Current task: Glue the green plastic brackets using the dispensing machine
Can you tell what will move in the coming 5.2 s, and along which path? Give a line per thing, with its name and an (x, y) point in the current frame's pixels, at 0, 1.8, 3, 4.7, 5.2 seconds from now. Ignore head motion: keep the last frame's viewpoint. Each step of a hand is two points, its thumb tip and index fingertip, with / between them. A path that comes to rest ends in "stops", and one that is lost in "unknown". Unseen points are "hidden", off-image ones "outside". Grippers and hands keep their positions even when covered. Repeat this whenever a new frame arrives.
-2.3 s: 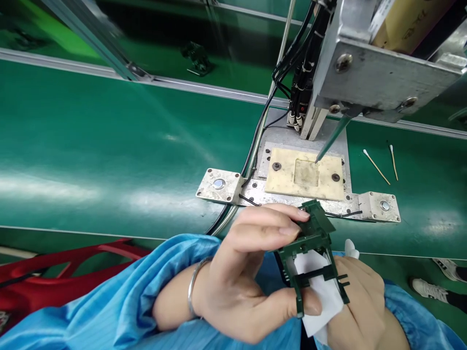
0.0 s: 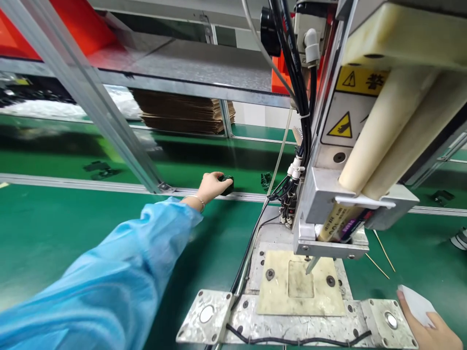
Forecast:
white wiping cloth: (417, 305) (406, 321) (405, 318) (410, 316) (412, 317)
green plastic bracket: (226, 185) (306, 274) stops
right hand: (402, 305)/(400, 297) (385, 301)/(385, 292) (387, 303)/(386, 290) (389, 304)/(391, 294) (391, 305)/(394, 297)

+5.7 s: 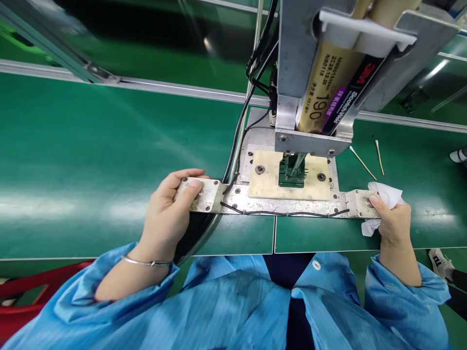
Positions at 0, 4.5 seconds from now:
white wiping cloth: (382, 202) (267, 300)
green plastic bracket: (292, 170) (254, 246)
left hand: (200, 181)/(203, 174) (286, 310)/(206, 262)
right hand: (369, 197)/(372, 193) (280, 296)/(279, 311)

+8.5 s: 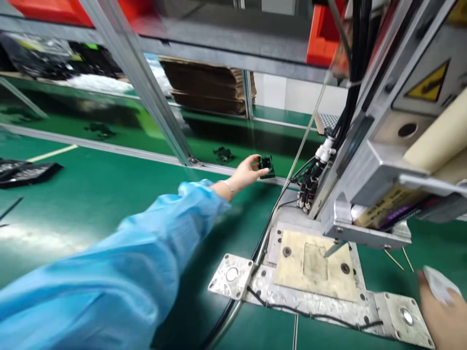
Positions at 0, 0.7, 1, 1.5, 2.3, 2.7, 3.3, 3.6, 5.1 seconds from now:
white wiping cloth: (440, 285) (437, 292) (435, 295) (438, 304) (427, 310) (419, 312) (422, 315) (425, 312) outside
green plastic bracket: (266, 166) (283, 163) (283, 163) (283, 163) hidden hidden hidden hidden hidden
green plastic bracket: (224, 154) (227, 152) (237, 161) (296, 298) (318, 255) stops
left hand: (270, 166)/(265, 157) (236, 149)/(229, 144) (246, 159)/(236, 150) (299, 303)/(300, 266) (316, 276)/(305, 223) unknown

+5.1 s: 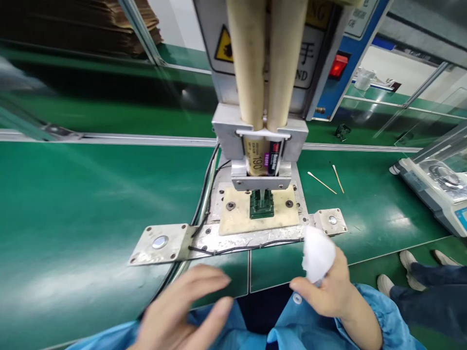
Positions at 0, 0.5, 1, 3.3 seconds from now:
white wiping cloth: (318, 253) (273, 270) (290, 265) (315, 301)
green plastic bracket: (262, 203) (262, 203) (262, 203) (238, 346)
left hand: (229, 306)/(235, 290) (259, 292)/(271, 289) (278, 316)/(297, 292) (250, 280)/(277, 317)
right hand: (296, 280)/(303, 250) (259, 318)/(261, 261) (289, 269)/(274, 266) outside/(285, 322)

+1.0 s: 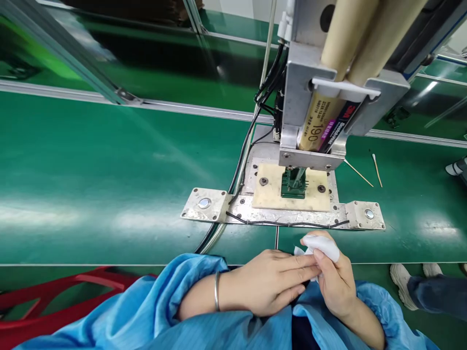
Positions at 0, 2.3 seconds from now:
white wiping cloth: (320, 248) (362, 294)
green plastic bracket: (293, 183) (274, 310)
left hand: (302, 290)/(323, 274) (292, 255)/(310, 295)
right hand: (317, 251)/(303, 245) outside/(322, 303)

